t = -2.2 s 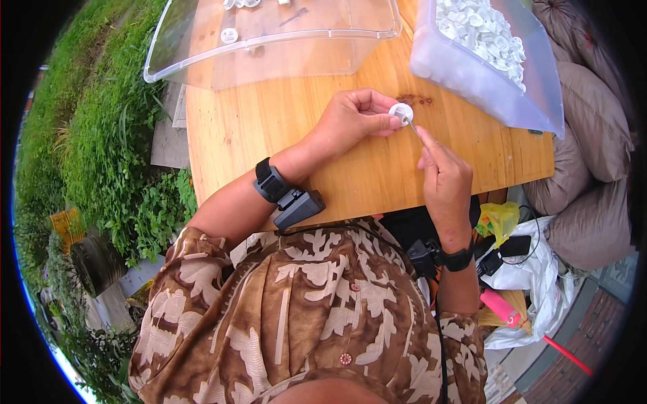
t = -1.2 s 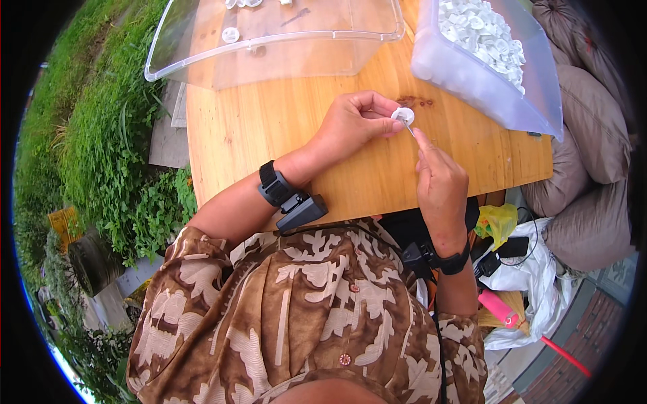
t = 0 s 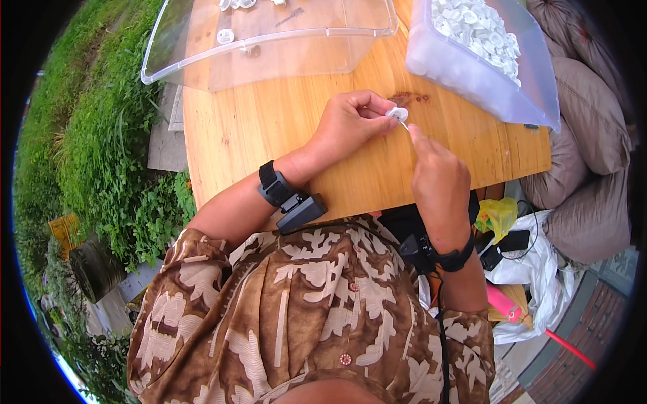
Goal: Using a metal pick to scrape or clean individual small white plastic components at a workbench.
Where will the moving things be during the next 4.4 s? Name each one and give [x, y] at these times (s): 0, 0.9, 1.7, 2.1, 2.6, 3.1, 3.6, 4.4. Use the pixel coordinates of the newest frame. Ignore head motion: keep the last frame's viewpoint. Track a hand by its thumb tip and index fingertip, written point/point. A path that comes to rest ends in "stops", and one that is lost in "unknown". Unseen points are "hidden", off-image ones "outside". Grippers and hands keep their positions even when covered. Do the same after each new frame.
thin metal pick: [406, 127] [426, 111] [404, 123] stops
right hand: [424, 154]/[418, 128] [413, 122]/[411, 116] [416, 151]/[407, 125] [415, 150]/[405, 125] [412, 145]/[403, 122] stops

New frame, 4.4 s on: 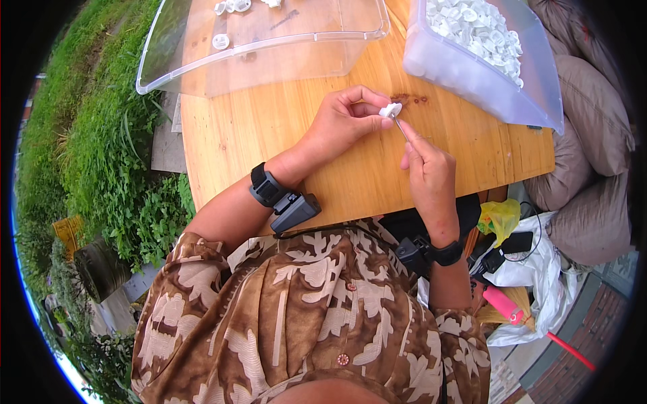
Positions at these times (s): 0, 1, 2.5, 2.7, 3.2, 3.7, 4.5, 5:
thin metal pick: [401, 130] [398, 125] [455, 110] [461, 107] [475, 98] outside [502, 38] [449, 90]
small white plastic component: [390, 110] [391, 111] [432, 126] [436, 122] [446, 117] [327, 12] [275, 4] [275, 4]
small white plastic component: hidden hidden hidden hidden hidden hidden [502, 43] [445, 108]
left hand: [387, 122]/[387, 110] [388, 123]/[388, 108] [395, 108]/[414, 112] [398, 115]/[414, 113] [402, 123]/[413, 117] [400, 132]/[411, 125] [399, 132]/[409, 126] [404, 134]/[414, 109]
right hand: [412, 147]/[403, 124] [415, 148]/[403, 121] [432, 135]/[438, 107] [436, 132]/[445, 102] [446, 126]/[456, 91] outside [503, 51]/[500, 41] [457, 108]/[450, 91]

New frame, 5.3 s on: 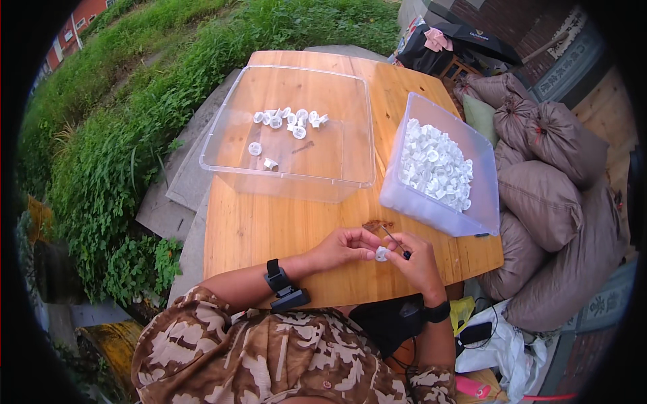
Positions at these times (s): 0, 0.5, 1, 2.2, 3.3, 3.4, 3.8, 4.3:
thin metal pick: [395, 241] [392, 240] [385, 238] [396, 231] [394, 236] [393, 237] [383, 249] [381, 247]
small white plastic component: [382, 254] [374, 243] [372, 247] [374, 237] [373, 242] [373, 241] [371, 234] [371, 233]
left hand: [371, 254]/[379, 243] [368, 246]/[372, 238] [369, 251]/[372, 243] [368, 242]/[373, 234] [367, 246]/[373, 237] [367, 246]/[373, 237] [365, 239]/[370, 228] [366, 239]/[371, 227]
right hand: [388, 255]/[388, 241] [380, 246]/[384, 237] [380, 244]/[382, 239] [389, 234]/[386, 230] [382, 243]/[387, 225] [385, 244]/[388, 228] [389, 263]/[385, 247] [387, 262]/[384, 246]

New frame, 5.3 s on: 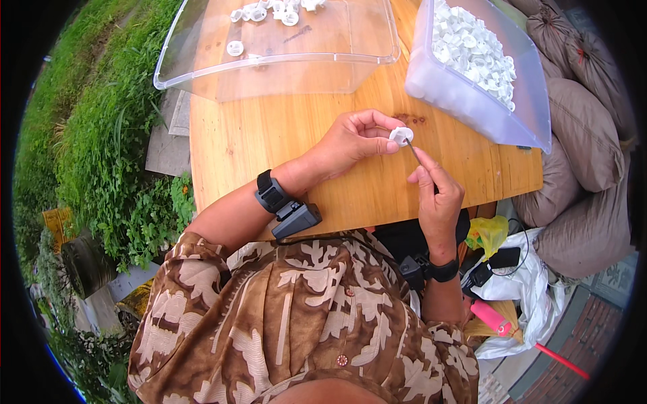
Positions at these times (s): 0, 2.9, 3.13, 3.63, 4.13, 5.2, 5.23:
small white plastic component: [401, 136] [406, 142] [407, 142] [409, 154] [409, 144] [403, 152] [402, 152]
left hand: [394, 145]/[400, 128] [400, 152]/[403, 135] [400, 153]/[405, 135] [402, 160]/[408, 145] [401, 154]/[406, 137] [398, 163]/[402, 148] [398, 162]/[401, 148]
right hand: [422, 170]/[416, 150] [433, 179]/[426, 154] [434, 178]/[426, 154] [442, 179]/[432, 160] [446, 176]/[436, 155] [441, 180]/[427, 157] [440, 180]/[426, 158]

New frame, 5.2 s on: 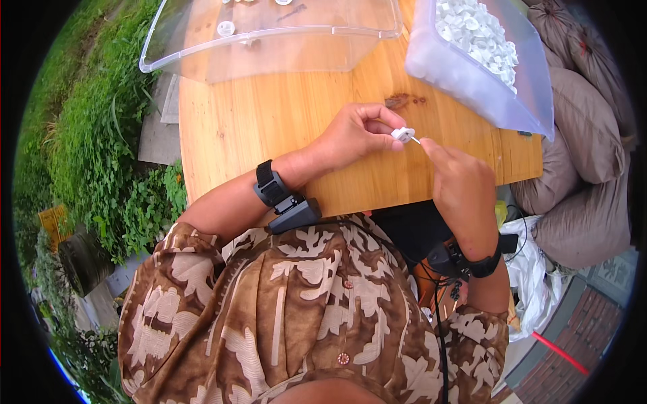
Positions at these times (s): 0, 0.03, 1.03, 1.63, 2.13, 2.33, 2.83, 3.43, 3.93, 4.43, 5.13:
thin metal pick: [418, 141] [416, 142] [421, 130] [416, 138] [428, 126] [420, 136] [418, 130] [414, 141] [424, 127] [415, 124] [411, 127]
small white plastic component: [403, 134] [402, 135] [406, 122] [404, 134] [405, 122] [405, 122] [405, 124] [402, 135] [403, 115] [401, 113] [398, 116]
left hand: [398, 145]/[402, 130] [398, 145]/[401, 130] [400, 132]/[404, 116] [399, 141]/[406, 126] [399, 132]/[405, 115] [399, 131]/[405, 112] [398, 136]/[408, 116] [398, 144]/[406, 128] [396, 123]/[402, 109] [395, 122]/[399, 109] [395, 125]/[396, 111]
right hand: [443, 164]/[429, 140] [442, 164]/[428, 141] [449, 158]/[433, 130] [439, 167]/[431, 141] [454, 159]/[441, 131] [453, 167]/[435, 138] [447, 161]/[431, 132] [441, 163]/[428, 140] [438, 155]/[429, 125] [435, 155]/[424, 123] [432, 158]/[419, 127]

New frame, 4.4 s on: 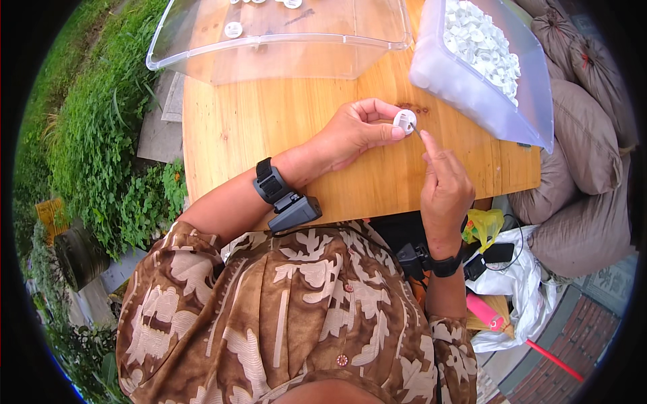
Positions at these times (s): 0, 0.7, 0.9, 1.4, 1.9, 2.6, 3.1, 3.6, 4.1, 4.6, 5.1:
thin metal pick: [418, 132] [414, 135] [413, 135] [421, 134] [412, 138] [421, 143] [415, 143] stops
small white plastic component: [404, 121] [401, 124] [403, 124] [406, 121] [404, 127] [407, 130] stops
left hand: [399, 130]/[403, 117] [398, 133]/[399, 119] [399, 132]/[400, 119] [400, 129]/[403, 115] [400, 137]/[402, 121] [404, 141]/[406, 123] stops
right hand: [437, 164]/[427, 132] [434, 167]/[422, 135] [428, 164]/[419, 135] [434, 163]/[428, 132] [429, 168]/[420, 138] [446, 178]/[434, 144] [434, 173]/[425, 143] [440, 176]/[427, 143] [439, 177]/[427, 144] [431, 179]/[421, 147] [436, 182]/[425, 149]

